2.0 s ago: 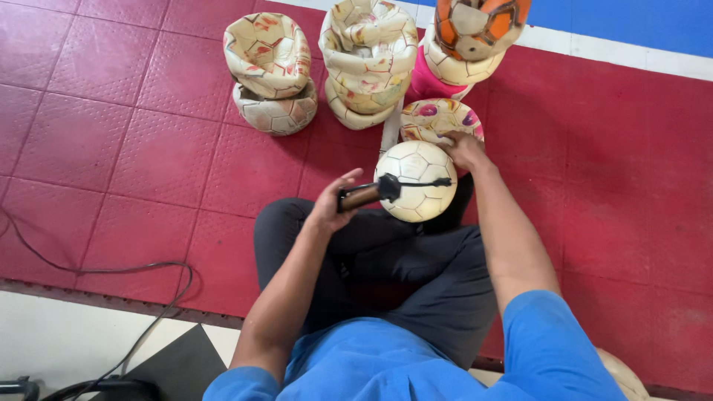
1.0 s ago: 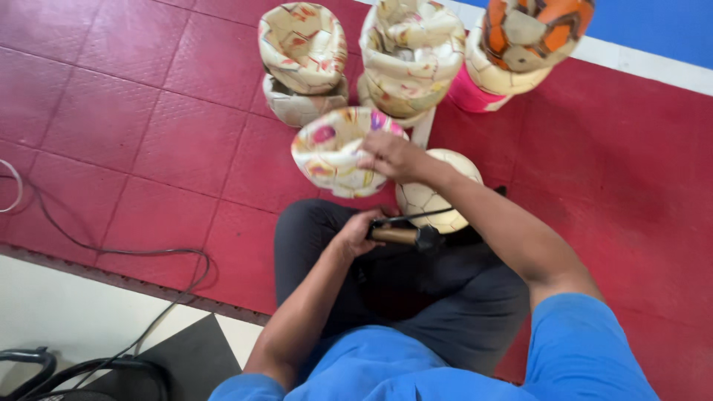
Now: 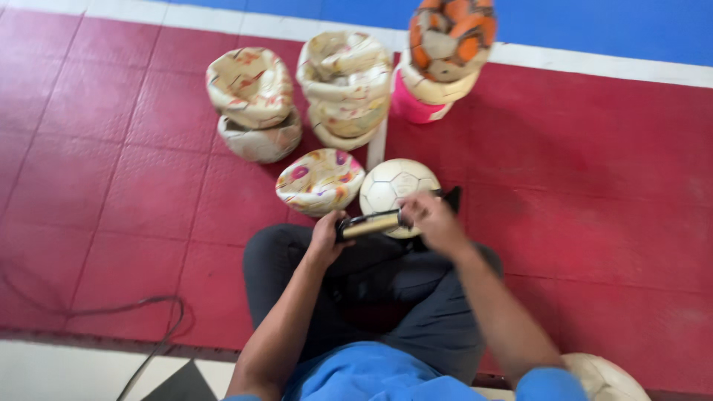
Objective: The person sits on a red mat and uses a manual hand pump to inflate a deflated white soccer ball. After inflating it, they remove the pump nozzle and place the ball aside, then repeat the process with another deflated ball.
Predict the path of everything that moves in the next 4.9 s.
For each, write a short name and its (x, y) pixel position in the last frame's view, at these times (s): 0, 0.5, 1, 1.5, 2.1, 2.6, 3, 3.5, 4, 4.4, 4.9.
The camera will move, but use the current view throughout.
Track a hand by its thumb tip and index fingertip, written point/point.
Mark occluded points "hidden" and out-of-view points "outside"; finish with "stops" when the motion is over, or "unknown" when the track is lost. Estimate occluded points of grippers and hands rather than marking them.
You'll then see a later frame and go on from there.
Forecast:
gold and black hand pump: (373, 225) (388, 245) (365, 241) (379, 252) (387, 253) (377, 246) (364, 245) (387, 253) (372, 245) (359, 246) (381, 253)
right hand: (405, 205)/(400, 206) (422, 226)/(425, 239) (384, 224)/(387, 240) (407, 241)/(411, 258) (412, 244)/(420, 263) (400, 237)/(403, 248) (383, 241)/(386, 256) (412, 249)/(424, 269) (395, 241)/(402, 255) (374, 246)/(384, 260) (404, 252)/(413, 269)

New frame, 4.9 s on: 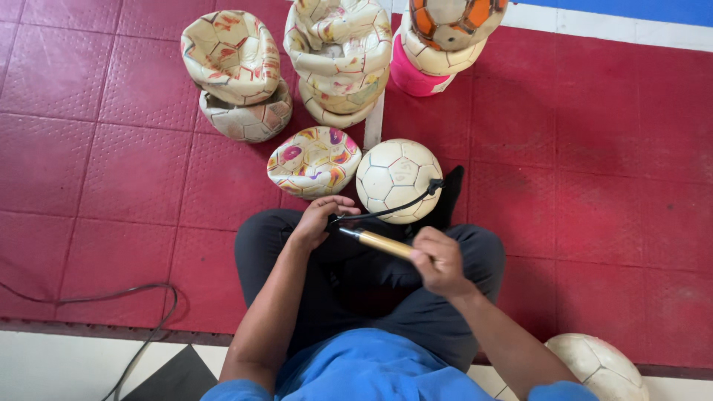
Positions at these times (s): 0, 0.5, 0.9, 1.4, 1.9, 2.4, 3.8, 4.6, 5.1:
gold and black hand pump: (383, 244) (377, 238) (357, 235) (377, 244) (383, 243) (360, 229) (362, 235) (377, 238) (355, 230)
right hand: (409, 246)/(418, 263) (401, 239)/(413, 255) (373, 237)/(381, 249) (398, 249)/(407, 263) (405, 249)/(413, 262) (380, 226)/(389, 239) (382, 231)/(391, 244) (401, 240)/(410, 254) (370, 233)/(390, 245)

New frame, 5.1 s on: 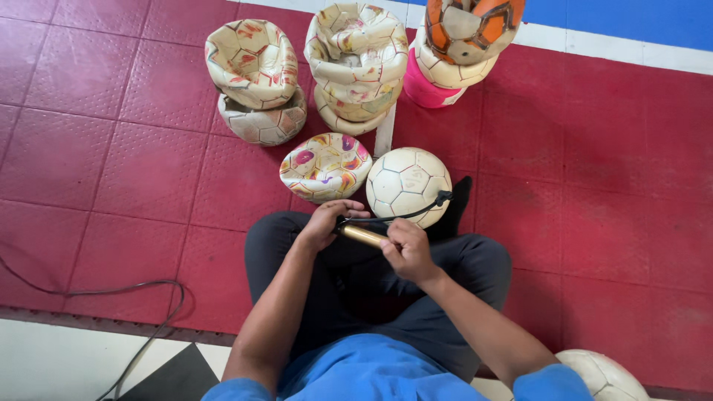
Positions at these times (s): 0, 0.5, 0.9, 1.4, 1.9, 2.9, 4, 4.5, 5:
gold and black hand pump: (365, 236) (369, 240) (385, 245) (371, 238) (370, 242) (372, 241) (378, 243) (391, 257) (373, 252)
right hand: (380, 239)/(400, 252) (383, 244)/(401, 258) (405, 246)/(422, 262) (387, 238)/(399, 251) (385, 243)/(397, 256) (390, 239)/(404, 254) (396, 248)/(409, 260) (415, 268)/(425, 280) (390, 257)/(403, 271)

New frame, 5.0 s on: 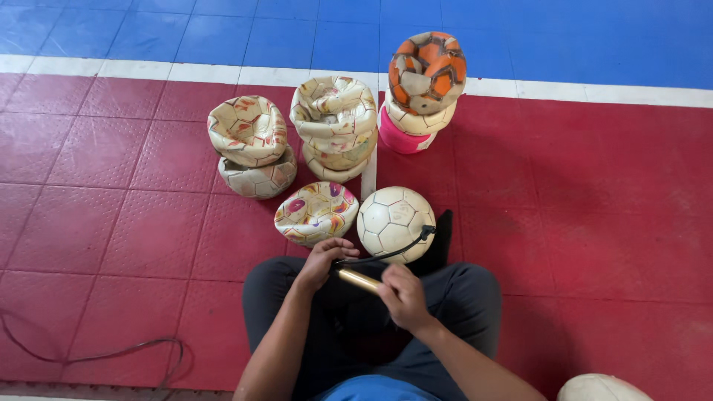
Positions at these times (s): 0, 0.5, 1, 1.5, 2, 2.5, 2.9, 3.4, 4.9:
gold and black hand pump: (362, 282) (359, 279) (374, 288) (379, 289) (366, 285) (363, 282) (381, 291) (365, 283) (378, 287)
right hand: (376, 281)/(390, 294) (375, 269)/(390, 284) (389, 281)/(403, 296) (398, 287)/(411, 302) (383, 278)/(395, 291) (376, 276)/(392, 290) (395, 290)/(412, 306) (379, 278)/(393, 289) (392, 282)/(408, 296)

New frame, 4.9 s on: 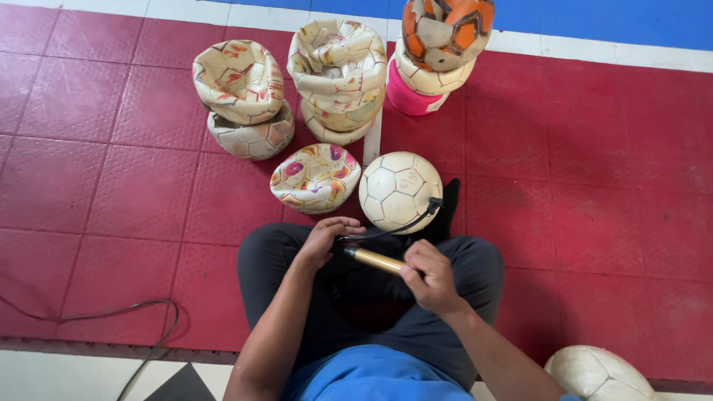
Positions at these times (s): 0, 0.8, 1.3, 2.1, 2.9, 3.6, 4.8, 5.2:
gold and black hand pump: (379, 261) (375, 261) (376, 261) (378, 262) (363, 257) (389, 259) stops
white soccer ball: (401, 193) (401, 193) (401, 193) (401, 193) (401, 193) (395, 189) (385, 178) (386, 175)
left hand: (348, 232)/(359, 223) (348, 232)/(358, 223) (347, 233)/(356, 223) (348, 232)/(358, 223) (349, 234)/(359, 226) (366, 233)/(358, 214) (379, 199)/(358, 191) (376, 190)/(361, 187)
right hand: (396, 263)/(412, 277) (393, 259)/(409, 273) (402, 259)/(418, 275) (400, 257)/(412, 275) (378, 254)/(394, 268) (387, 208)/(401, 155) (396, 204)/(409, 147) (405, 186)/(408, 141)

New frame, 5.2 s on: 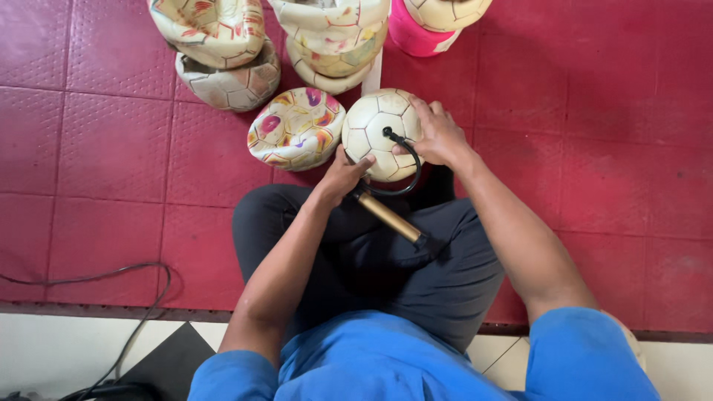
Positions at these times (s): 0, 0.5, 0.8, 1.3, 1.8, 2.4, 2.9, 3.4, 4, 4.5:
gold and black hand pump: (390, 218) (376, 231) (384, 222) (389, 240) (384, 254) (392, 237) (386, 242) (361, 238) (358, 234) (355, 231)
left hand: (373, 152)/(357, 148) (344, 184)/(350, 178) (348, 196)/(359, 193) (338, 196)/(350, 201) (320, 205)/(338, 208) (327, 196)/(337, 193) (327, 198)/(340, 194) (327, 191)/(338, 198) (326, 189)/(333, 200) (323, 186)/(327, 199)
right hand: (406, 148)/(412, 95) (447, 191)/(449, 185) (423, 221)/(423, 214) (433, 237)/(434, 243) (445, 255)/(446, 272) (443, 233)/(446, 253) (433, 247)/(436, 262) (397, 234)/(397, 248) (390, 229)/(392, 244) (386, 225)/(392, 245)

